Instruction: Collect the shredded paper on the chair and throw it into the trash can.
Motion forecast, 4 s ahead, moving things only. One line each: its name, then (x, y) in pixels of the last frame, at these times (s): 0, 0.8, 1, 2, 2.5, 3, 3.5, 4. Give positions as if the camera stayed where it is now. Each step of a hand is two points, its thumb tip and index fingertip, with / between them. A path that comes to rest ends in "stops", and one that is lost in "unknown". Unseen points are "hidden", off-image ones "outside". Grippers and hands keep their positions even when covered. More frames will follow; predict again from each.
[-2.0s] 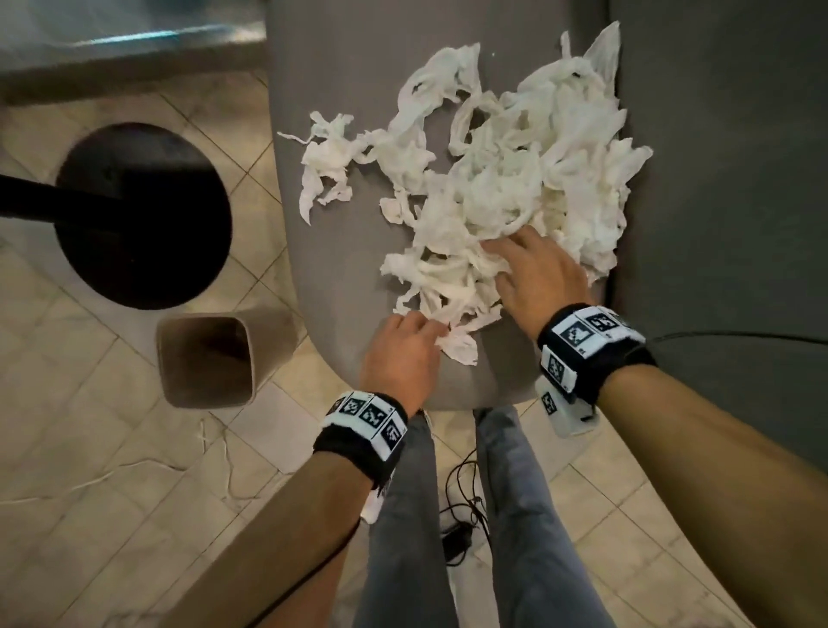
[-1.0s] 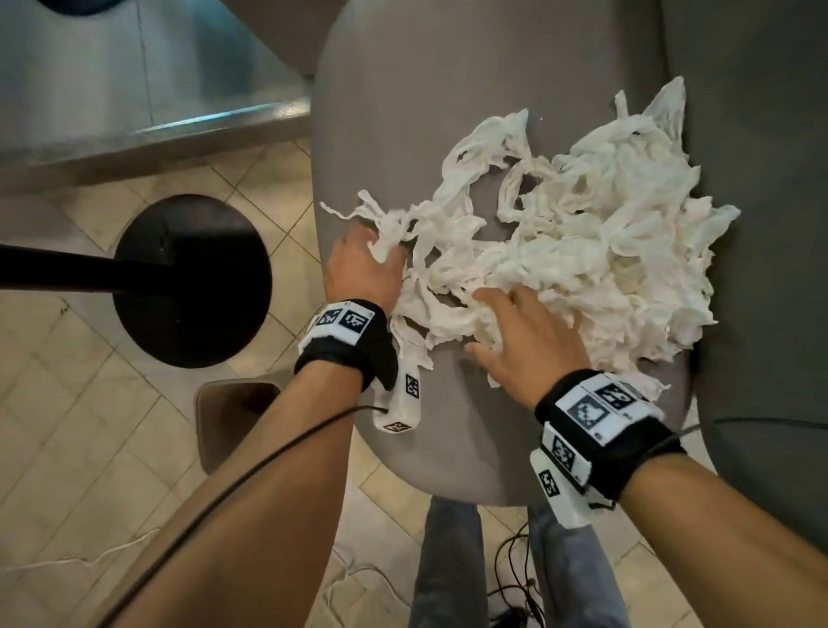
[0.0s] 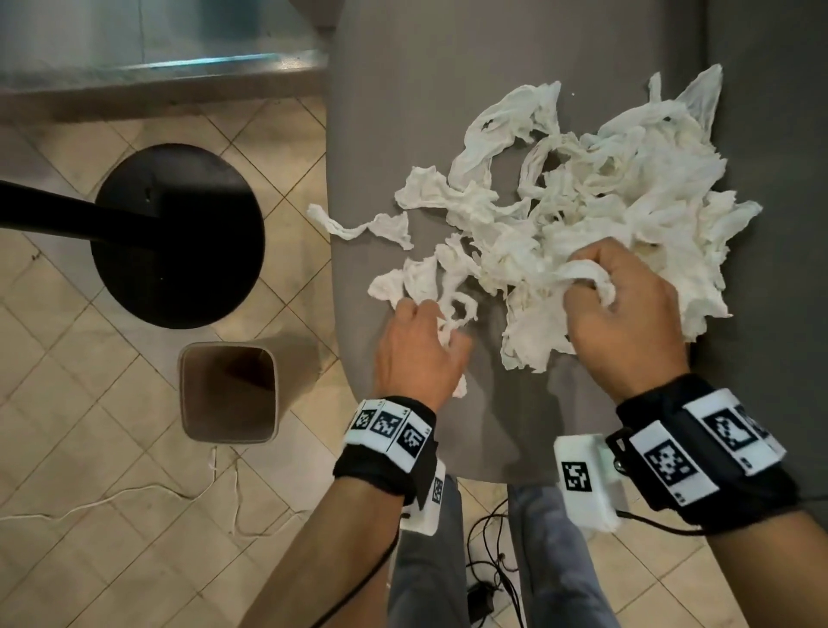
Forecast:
bunch of white shredded paper: (420, 285) (382, 251) (404, 290) (451, 315) (452, 392) (417, 455) outside (223, 477)
bunch of white shredded paper: (576, 278) (470, 243) (501, 234) (535, 331) (617, 328) (547, 383) (295, 574) (208, 480)
left hand: (457, 327)/(440, 328) (401, 253)/(394, 263) (402, 285)/(403, 280) (439, 306)/(437, 294) (470, 359)/(471, 393) (411, 438)/(410, 444) (206, 600)/(231, 606) (220, 511)/(202, 493)
right hand: (578, 281)/(569, 279) (475, 236)/(461, 213) (513, 207)/(514, 231) (533, 338)/(533, 324) (602, 335)/(617, 347) (537, 367)/(537, 371) (240, 510)/(299, 550) (197, 484)/(199, 468)

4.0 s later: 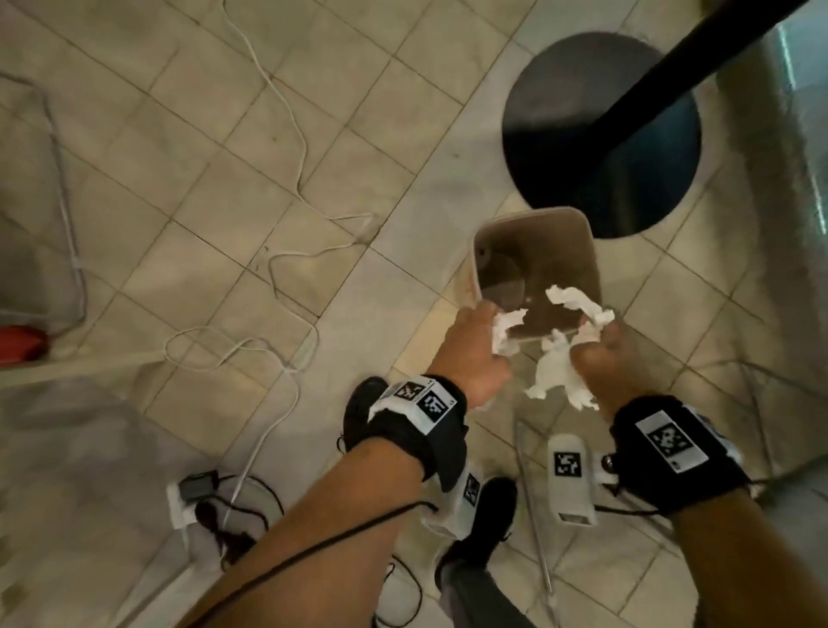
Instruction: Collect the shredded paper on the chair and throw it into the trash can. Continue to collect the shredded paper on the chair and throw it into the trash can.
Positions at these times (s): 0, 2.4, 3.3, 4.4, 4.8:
bunch of white shredded paper: (506, 329) (776, 443) hidden hidden hidden

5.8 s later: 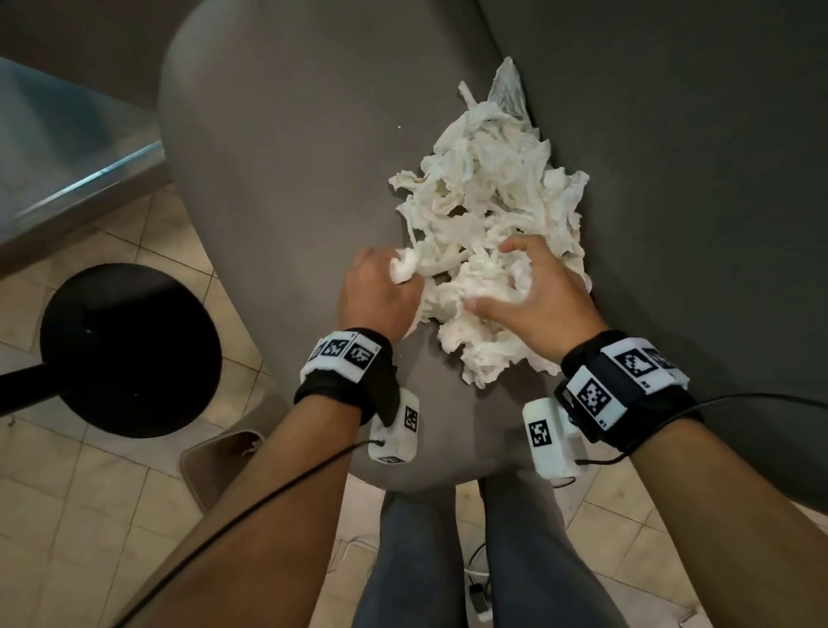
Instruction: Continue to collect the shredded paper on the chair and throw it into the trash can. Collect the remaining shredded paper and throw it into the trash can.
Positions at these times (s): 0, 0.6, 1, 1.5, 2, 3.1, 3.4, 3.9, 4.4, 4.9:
bunch of white shredded paper: (408, 269) (376, 320) (363, 369) (341, 491) outside (235, 496) hidden hidden hidden hidden
bunch of white shredded paper: (498, 282) (539, 252) (528, 241) (459, 258) (325, 515) (239, 440) (261, 449) stops
left hand: (411, 272)/(405, 260) (375, 320)/(361, 313) (338, 370)/(345, 368) (323, 508)/(335, 533) outside (255, 500)/(218, 501) (265, 559)/(241, 548) unknown
right hand: (476, 295)/(498, 253) (543, 256)/(548, 271) (491, 243)/(499, 245) (392, 346)/(389, 345) outside (242, 521)/(199, 507) (322, 522)/(304, 507) unknown

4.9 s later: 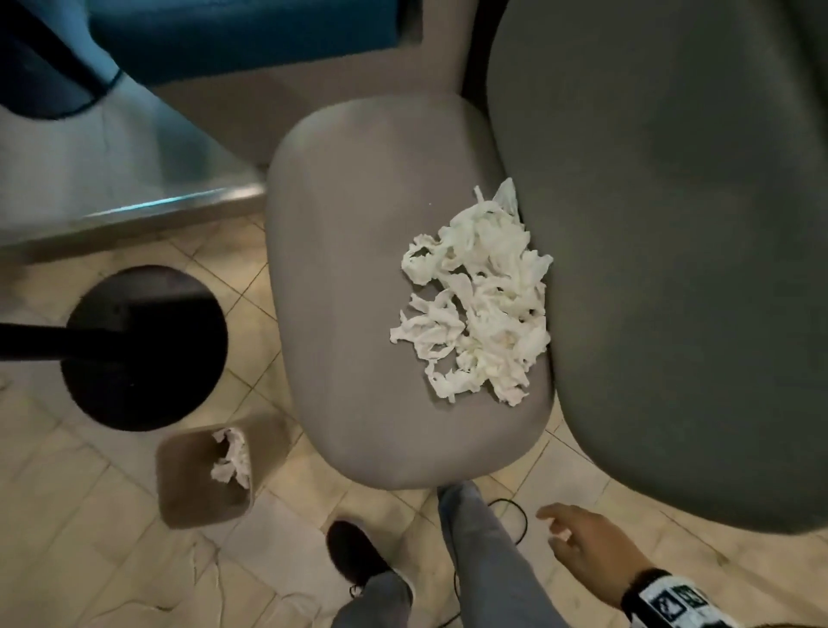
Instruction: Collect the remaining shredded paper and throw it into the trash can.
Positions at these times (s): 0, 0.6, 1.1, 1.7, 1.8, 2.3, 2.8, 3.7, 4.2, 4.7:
bunch of white shredded paper: hidden (430, 244) (424, 254) (447, 272) (442, 278) (448, 253) (428, 264) (417, 260) (440, 331) (459, 267)
bunch of white shredded paper: hidden (505, 337) (496, 332) (507, 349) (503, 354) (501, 343) (491, 359) (462, 375) (473, 382) (508, 326)

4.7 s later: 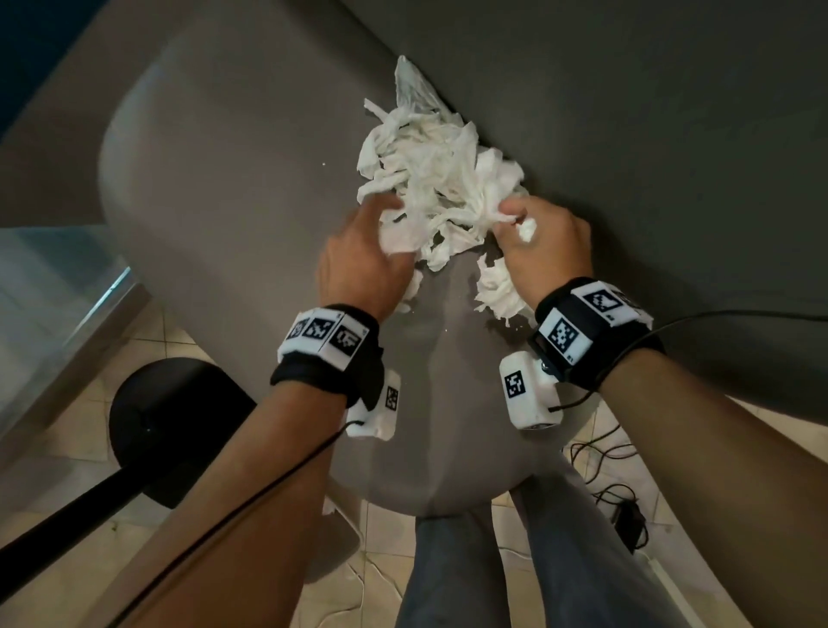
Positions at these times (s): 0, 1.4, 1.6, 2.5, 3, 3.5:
bunch of white shredded paper: (401, 240) (326, 396) (321, 468) outside outside (298, 582)
bunch of white shredded paper: (507, 272) (471, 351) (464, 403) outside outside (283, 586)
left hand: (407, 244)/(402, 203) (327, 396)/(313, 399) (325, 460)/(302, 465) outside outside (314, 575)/(285, 580)
right hand: (503, 221)/(503, 202) (464, 293)/(439, 282) (412, 322)/(415, 337) outside outside (295, 595)/(259, 583)

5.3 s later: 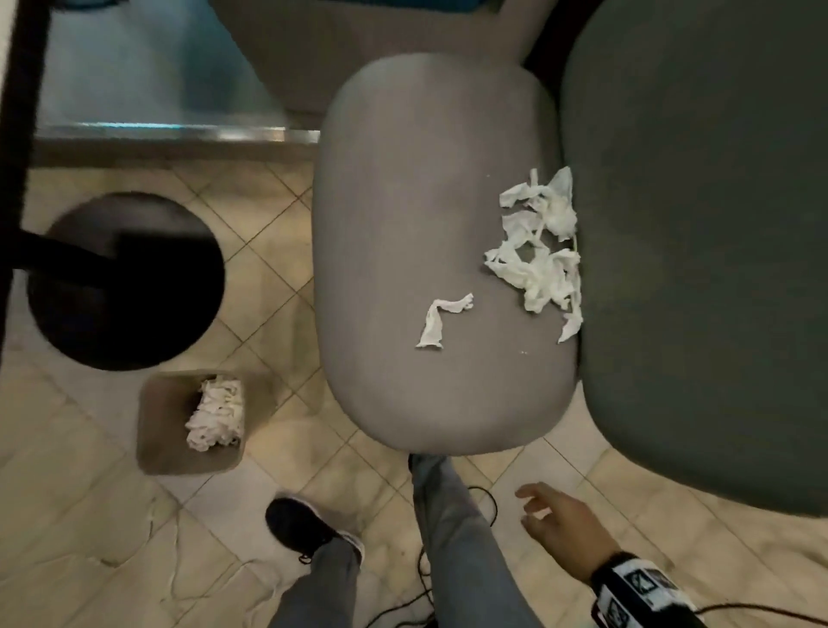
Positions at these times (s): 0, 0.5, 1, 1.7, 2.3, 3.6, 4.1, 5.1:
bunch of white shredded paper: (543, 203) (543, 203) (543, 203) (547, 216) (496, 227) (419, 403) (291, 558) (141, 575)
bunch of white shredded paper: (537, 274) (537, 274) (533, 272) (529, 297) (523, 316) (507, 350) (384, 441) (211, 480)

